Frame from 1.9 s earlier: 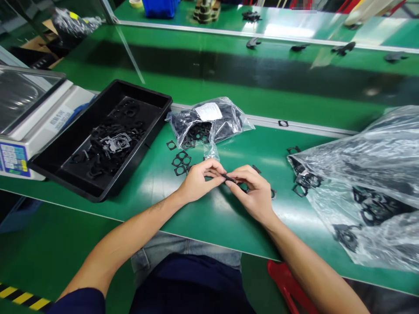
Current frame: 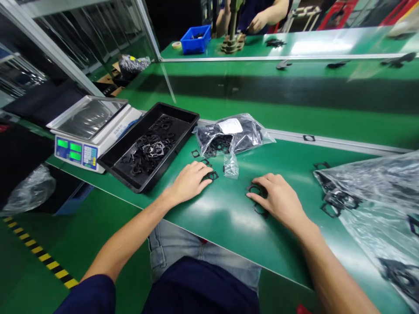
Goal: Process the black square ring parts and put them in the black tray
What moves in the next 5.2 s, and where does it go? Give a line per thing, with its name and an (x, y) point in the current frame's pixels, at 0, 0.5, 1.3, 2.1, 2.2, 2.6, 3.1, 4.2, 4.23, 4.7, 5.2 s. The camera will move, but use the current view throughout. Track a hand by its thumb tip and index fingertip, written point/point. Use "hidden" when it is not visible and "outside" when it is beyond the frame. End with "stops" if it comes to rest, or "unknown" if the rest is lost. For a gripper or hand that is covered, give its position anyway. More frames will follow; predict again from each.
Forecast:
black square ring part: (212, 175) (219, 181) (238, 171) (242, 186) (242, 185) (239, 184) (240, 183) (248, 182) (248, 182) (249, 186) (248, 182)
black square ring part: (255, 189) (256, 183) (251, 184) (256, 181) (255, 182) (251, 181) (252, 182) (251, 183) (251, 183) (254, 188) (251, 183)
left hand: (209, 178)/(211, 173) (221, 179)/(215, 181) (245, 174)/(241, 174) (251, 187)/(254, 180) (250, 187)/(253, 180) (249, 185)/(252, 178) (249, 186)/(251, 177) (247, 179)/(242, 180) (247, 179)/(242, 181) (246, 184)/(252, 182) (246, 180)/(246, 180)
right hand: (248, 189)/(250, 185) (256, 179)/(252, 185) (254, 178)/(255, 181) (253, 181)/(258, 181) (252, 182)/(256, 182) (252, 181)/(251, 183) (251, 184)/(250, 185) (252, 183)/(248, 184) (252, 182)/(248, 184) (257, 179)/(255, 190) (253, 185)/(255, 184)

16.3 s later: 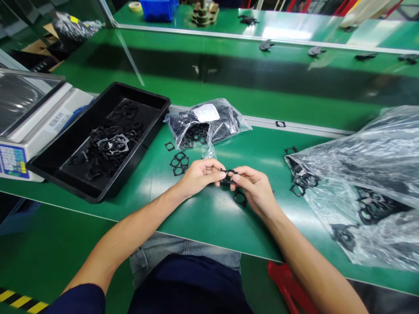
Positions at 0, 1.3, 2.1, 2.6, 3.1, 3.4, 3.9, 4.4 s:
black square ring part: (228, 176) (227, 176) (228, 173) (226, 174) (228, 172) (227, 169) (102, 131) hidden
black square ring part: (229, 177) (228, 176) (229, 174) (228, 174) (230, 173) (229, 169) (102, 131) hidden
left hand: (230, 173)/(225, 173) (230, 174)/(224, 173) (227, 174)/(223, 171) (225, 174)/(224, 170) (227, 172)/(226, 171) (228, 167)/(226, 170) (108, 128)/(111, 126) (178, 171)/(178, 171)
right hand: (230, 174)/(231, 174) (228, 176)/(230, 174) (231, 174)/(227, 170) (230, 176)/(226, 174) (230, 174)/(227, 172) (230, 170)/(227, 168) (228, 174)/(222, 176) (239, 173)/(235, 175)

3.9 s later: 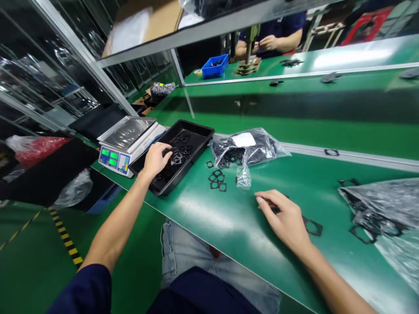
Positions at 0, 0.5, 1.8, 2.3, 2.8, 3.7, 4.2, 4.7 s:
bunch of black square ring parts: hidden hidden (371, 226) (366, 217) (326, 212) (292, 198) (295, 191) (295, 191)
black square ring part: hidden hidden hidden hidden hidden (273, 242) (237, 171) (246, 183)
black square ring part: hidden hidden hidden hidden hidden hidden (248, 203) (261, 201)
left hand: (171, 150)/(172, 149) (212, 188)/(212, 188) (261, 204)/(260, 205) (262, 204)/(261, 206) (263, 204)/(262, 208) (276, 239)/(269, 242) (237, 166)/(238, 172) (248, 180)/(247, 187)
right hand: (258, 195)/(253, 197) (271, 197)/(266, 199) outside (381, 204)/(410, 199) (312, 214)/(332, 199) (290, 171)/(290, 166) (249, 200)/(250, 194) (259, 197)/(257, 200)

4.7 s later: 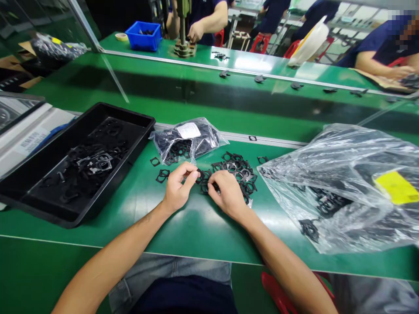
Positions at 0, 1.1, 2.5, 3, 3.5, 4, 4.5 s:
black square ring part: (196, 174) (192, 175) (199, 186) (198, 182) (198, 181) (199, 181) (202, 186)
black square ring part: (211, 187) (205, 181) (204, 184) (203, 183) (203, 182) (203, 183) (206, 186)
left hand: (197, 172)/(197, 178) (194, 174)/(196, 173) (200, 183)/(202, 183) (198, 180)/(195, 182) (197, 180)/(195, 182) (198, 180)/(196, 181) (198, 183)/(201, 182)
right hand: (209, 183)/(207, 187) (205, 179)/(210, 180) (199, 187)/(202, 186) (203, 185)/(205, 185) (203, 186)/(204, 186) (204, 184)/(204, 186) (207, 178)/(209, 186)

